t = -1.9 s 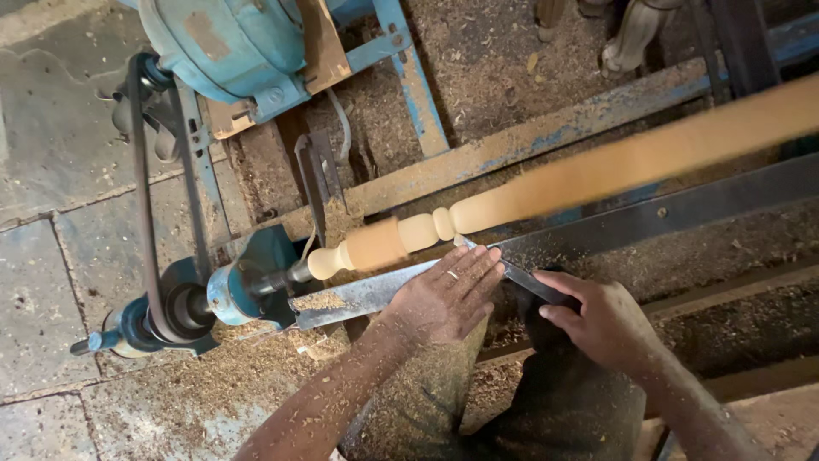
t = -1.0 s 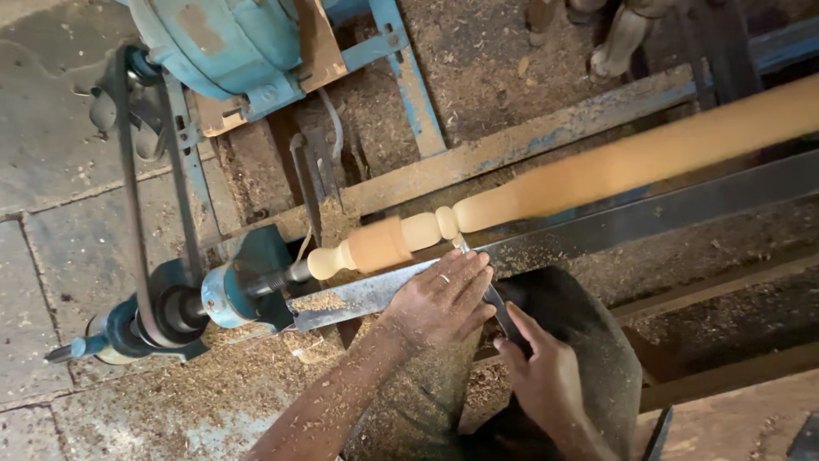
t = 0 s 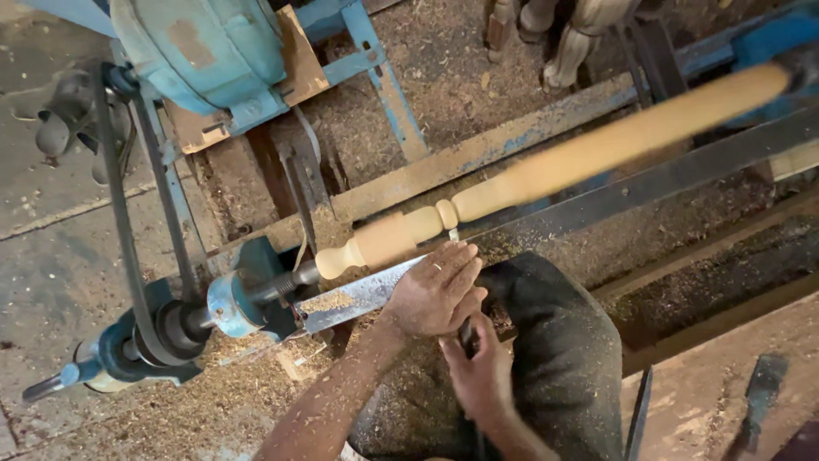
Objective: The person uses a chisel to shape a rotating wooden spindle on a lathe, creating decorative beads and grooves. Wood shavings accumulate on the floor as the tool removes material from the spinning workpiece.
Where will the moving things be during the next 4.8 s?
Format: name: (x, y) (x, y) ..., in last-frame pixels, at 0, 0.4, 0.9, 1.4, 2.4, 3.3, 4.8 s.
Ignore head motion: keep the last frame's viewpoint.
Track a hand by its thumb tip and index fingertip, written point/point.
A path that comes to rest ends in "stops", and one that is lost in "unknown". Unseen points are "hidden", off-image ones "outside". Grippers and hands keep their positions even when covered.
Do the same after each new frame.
flat steel skew chisel: (467, 333) (511, 279) (502, 286) (479, 313) (422, 340) (479, 309) (666, 400)
left hand: (483, 295)/(476, 261) (484, 300)/(496, 255) (488, 291)/(486, 251) (483, 291)/(473, 257) (471, 288)/(465, 253) (483, 304)/(475, 255) (441, 213)/(439, 196)
right hand: (446, 338)/(466, 313) (521, 299)/(511, 272) (511, 303)/(502, 278) (477, 323)/(482, 298) (416, 332)/(429, 303) (470, 317)/(463, 297) (660, 425)/(673, 407)

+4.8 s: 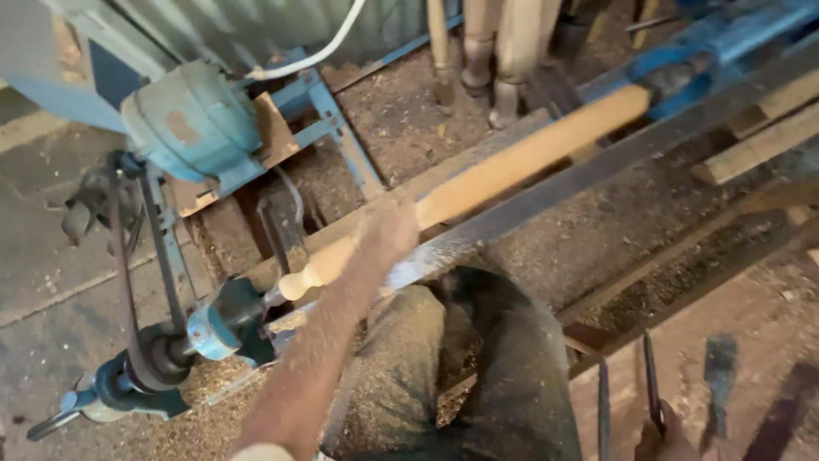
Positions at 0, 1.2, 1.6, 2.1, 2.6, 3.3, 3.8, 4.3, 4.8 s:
flat steel skew chisel: (653, 384) (676, 389) stops
long pointed steel chisel: (604, 412) (679, 358) (647, 366) (595, 255) (583, 246) (591, 249) (587, 248) (591, 238) (592, 236)
left hand: (410, 217)/(408, 203) (645, 315)/(630, 310) (580, 307)/(582, 305) (548, 259)/(576, 231) (544, 236)/(565, 211) (543, 234)/(563, 215) (546, 234)/(566, 210) (542, 232)/(566, 206) (547, 229)/(566, 202)
right hand: (649, 409)/(660, 390) (652, 369)/(673, 362) (638, 381)/(652, 370) (587, 309)/(573, 297) (577, 319)/(568, 299) (575, 312)/(591, 297) (582, 300)/(560, 302) (587, 298)/(577, 275) (585, 293)/(575, 270)

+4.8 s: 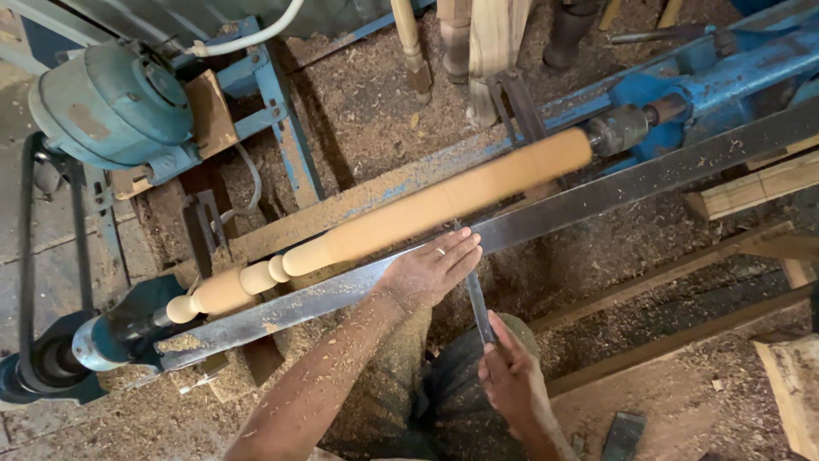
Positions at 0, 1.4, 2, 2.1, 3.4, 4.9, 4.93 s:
long pointed steel chisel: (477, 303) (479, 297) (463, 302) (461, 302) (427, 325) (402, 334) (402, 335)
left hand: (454, 274)/(477, 248) (456, 268)/(468, 244) (445, 276)/(458, 255) (441, 277)/(454, 256) (406, 297)/(409, 275) (383, 306)/(393, 284) (383, 305)/(393, 284)
right hand: (487, 347)/(490, 315) (497, 340)/(497, 310) (472, 347)/(474, 314) (475, 349)/(477, 316) (441, 363)/(440, 329) (404, 376)/(412, 339) (407, 376)/(415, 340)

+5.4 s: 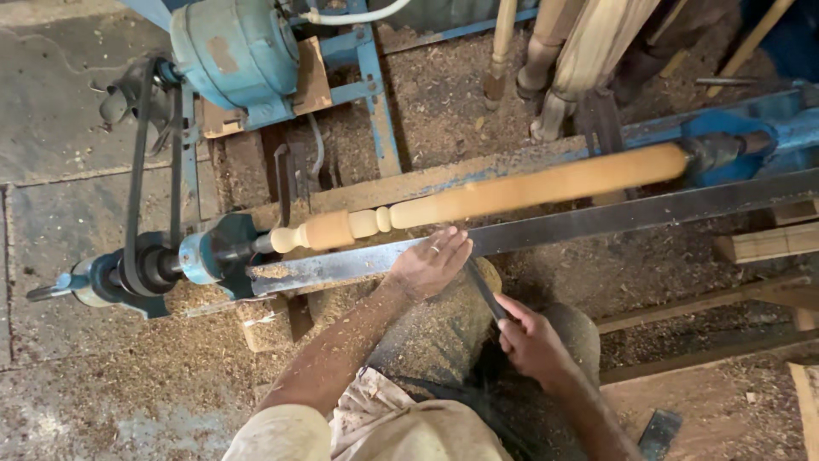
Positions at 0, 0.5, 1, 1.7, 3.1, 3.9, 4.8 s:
long pointed steel chisel: (484, 288) (483, 291) (480, 290) (497, 283) (507, 283) (503, 282) (519, 278)
left hand: (454, 266)/(466, 243) (466, 264)/(483, 240) (467, 260)/(483, 237) (469, 259)/(478, 234) (489, 254)/(492, 232) (489, 253)/(510, 230) (495, 251)/(501, 230)
right hand: (498, 321)/(490, 292) (489, 331)/(488, 302) (480, 331)/(485, 302) (515, 317)/(506, 287) (523, 321)/(517, 293) (500, 324)/(505, 294) (540, 315)/(532, 286)

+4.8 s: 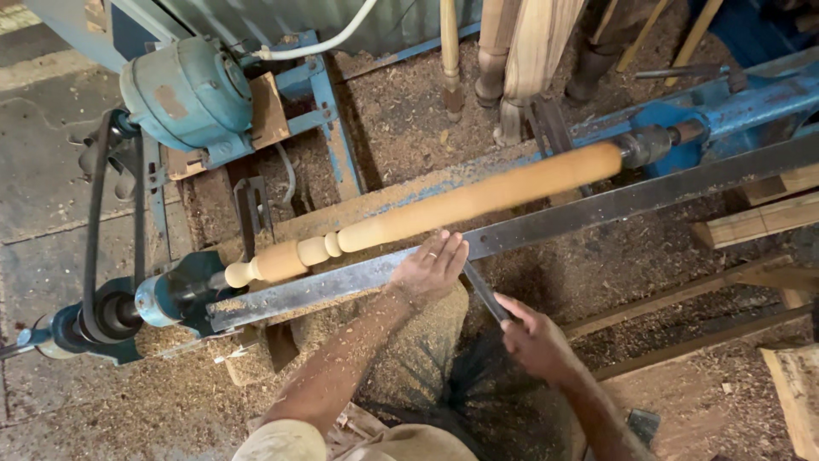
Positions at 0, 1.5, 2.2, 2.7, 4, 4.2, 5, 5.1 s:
long pointed steel chisel: (484, 291) (486, 288) (489, 285) (490, 281) (490, 279) (494, 279) (503, 271) (504, 273)
left hand: (457, 265)/(460, 244) (464, 261)/(470, 239) (468, 259)/(482, 235) (472, 252)/(484, 228) (480, 251)/(494, 226) stops
right hand: (508, 326)/(500, 297) (502, 326)/(497, 296) (499, 325)/(497, 297) (495, 320)/(495, 291) (491, 318)/(495, 291) (497, 320)/(501, 290) (528, 311)/(521, 286) (517, 312)/(512, 284)

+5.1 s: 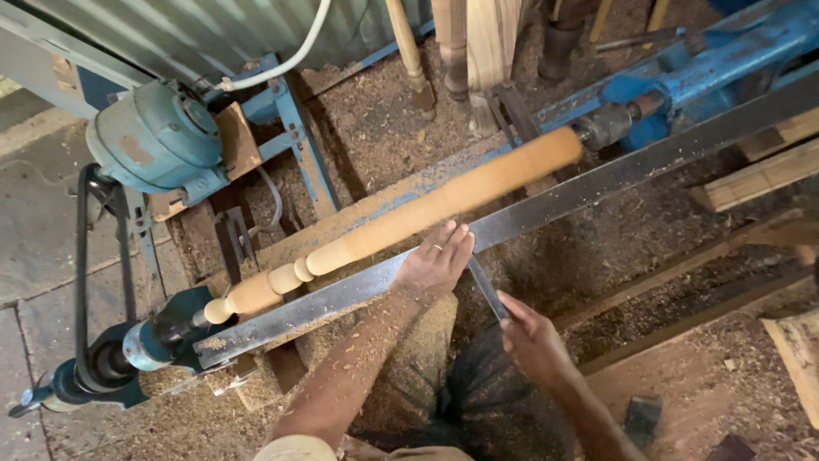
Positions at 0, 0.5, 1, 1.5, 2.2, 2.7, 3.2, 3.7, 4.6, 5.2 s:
long pointed steel chisel: (486, 286) (474, 294) (477, 290) (492, 284) (472, 290) (479, 290) (491, 285) (486, 307) (477, 288) (485, 286)
left hand: (460, 260)/(466, 235) (460, 263)/(474, 240) (461, 262)/(471, 238) (464, 259)/(467, 236) (461, 260)/(471, 236) (458, 263)/(469, 238) (460, 257)/(465, 239) (463, 285)/(482, 267) (454, 278)/(480, 254) (458, 276)/(475, 251)
right hand: (503, 324)/(498, 294) (476, 333)/(482, 303) (483, 332)/(487, 302) (518, 318)/(509, 288) (475, 332)/(483, 301) (487, 331)/(488, 299) (518, 317)/(510, 291) (500, 321)/(492, 304) (482, 331)/(485, 299) (496, 326)/(497, 295)

